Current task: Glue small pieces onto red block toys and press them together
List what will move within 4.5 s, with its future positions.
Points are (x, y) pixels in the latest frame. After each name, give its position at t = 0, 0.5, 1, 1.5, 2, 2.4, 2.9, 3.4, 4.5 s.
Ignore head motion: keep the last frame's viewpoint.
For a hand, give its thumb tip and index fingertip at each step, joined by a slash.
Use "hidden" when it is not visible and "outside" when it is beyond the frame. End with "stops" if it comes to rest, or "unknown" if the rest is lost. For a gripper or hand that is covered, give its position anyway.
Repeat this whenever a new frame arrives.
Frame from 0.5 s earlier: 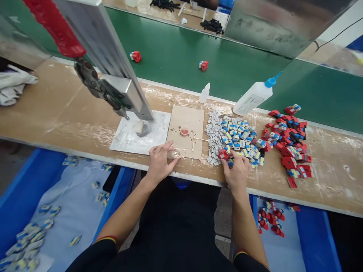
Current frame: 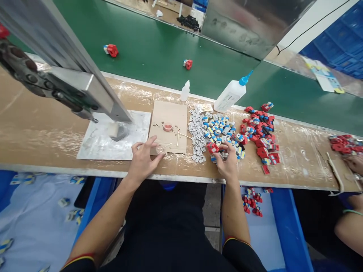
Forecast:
red block toy: (213, 149) (199, 160) (199, 166) (198, 166) (199, 162) (200, 158) stops
small clear round cap: (161, 150) (161, 150) (163, 161) (161, 152) stops
left hand: (161, 151)/(156, 135) (162, 153)/(156, 136) (163, 165)/(161, 150) (161, 154)/(157, 137) (162, 154)/(163, 137) (155, 157)/(153, 143) (123, 169)/(121, 166) (115, 143)/(106, 135) (115, 135)/(110, 132)
right hand: (214, 153)/(221, 142) (201, 166)/(205, 161) (204, 172)/(203, 162) (196, 167)/(195, 162) (198, 165)/(200, 158) (200, 163)/(201, 156) (226, 164)/(227, 159) (215, 165)/(216, 162) (217, 162)/(216, 162)

